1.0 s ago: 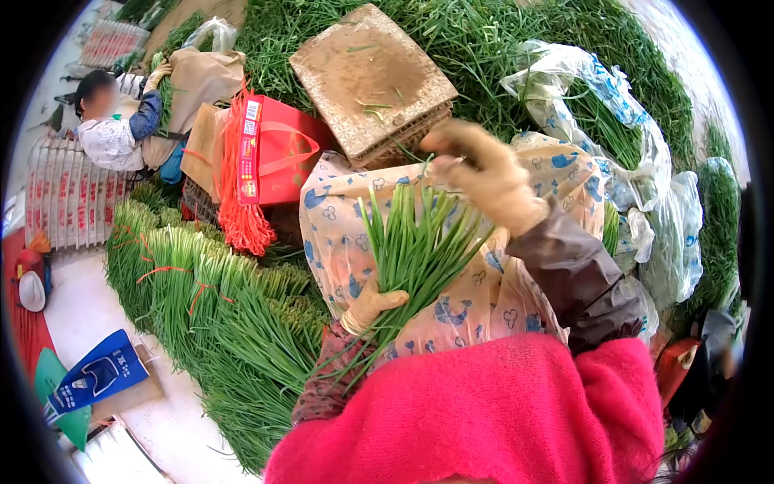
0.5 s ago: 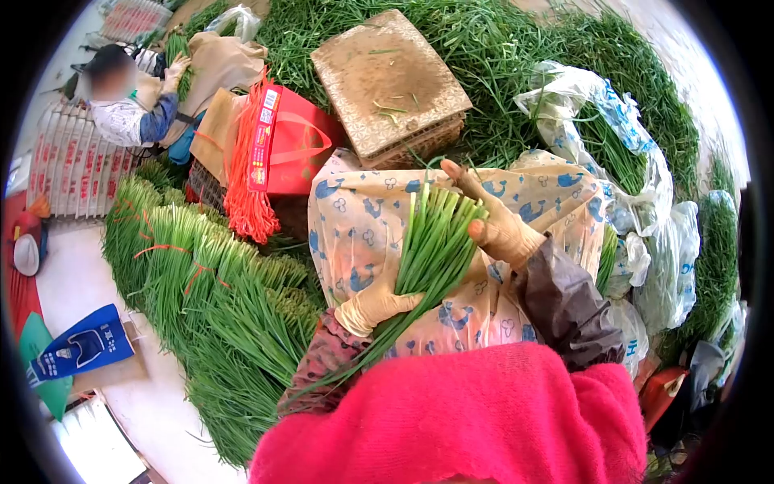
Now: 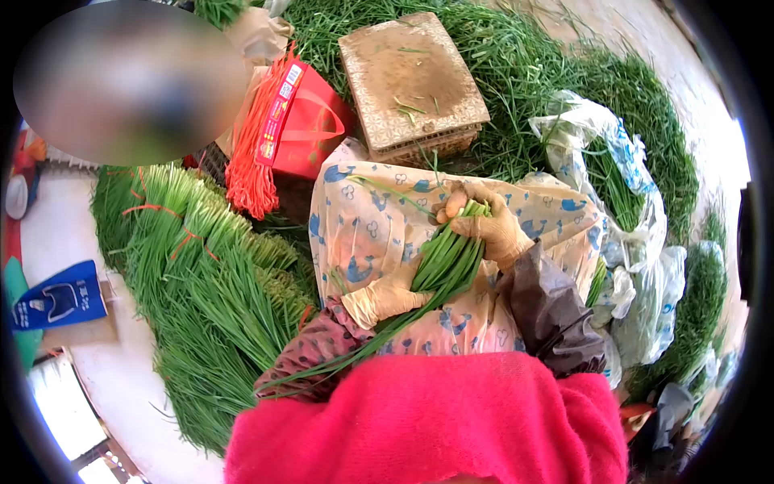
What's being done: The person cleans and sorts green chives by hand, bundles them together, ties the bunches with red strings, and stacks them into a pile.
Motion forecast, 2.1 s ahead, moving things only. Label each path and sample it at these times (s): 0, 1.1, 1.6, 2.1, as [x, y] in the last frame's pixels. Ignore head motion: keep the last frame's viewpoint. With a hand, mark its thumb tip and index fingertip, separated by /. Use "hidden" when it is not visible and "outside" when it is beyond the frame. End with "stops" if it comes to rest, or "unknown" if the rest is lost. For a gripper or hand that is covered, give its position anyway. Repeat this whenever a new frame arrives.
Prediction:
bunch of green chives: [443, 269] [464, 162] [480, 222] [440, 195]
left hand: [446, 299]/[440, 248] [488, 171]/[455, 114] [476, 223]/[482, 199] [445, 201]/[456, 160]
right hand: [452, 225]/[444, 206] [450, 79]/[451, 62] [482, 113]/[459, 117] [555, 102]/[557, 93]

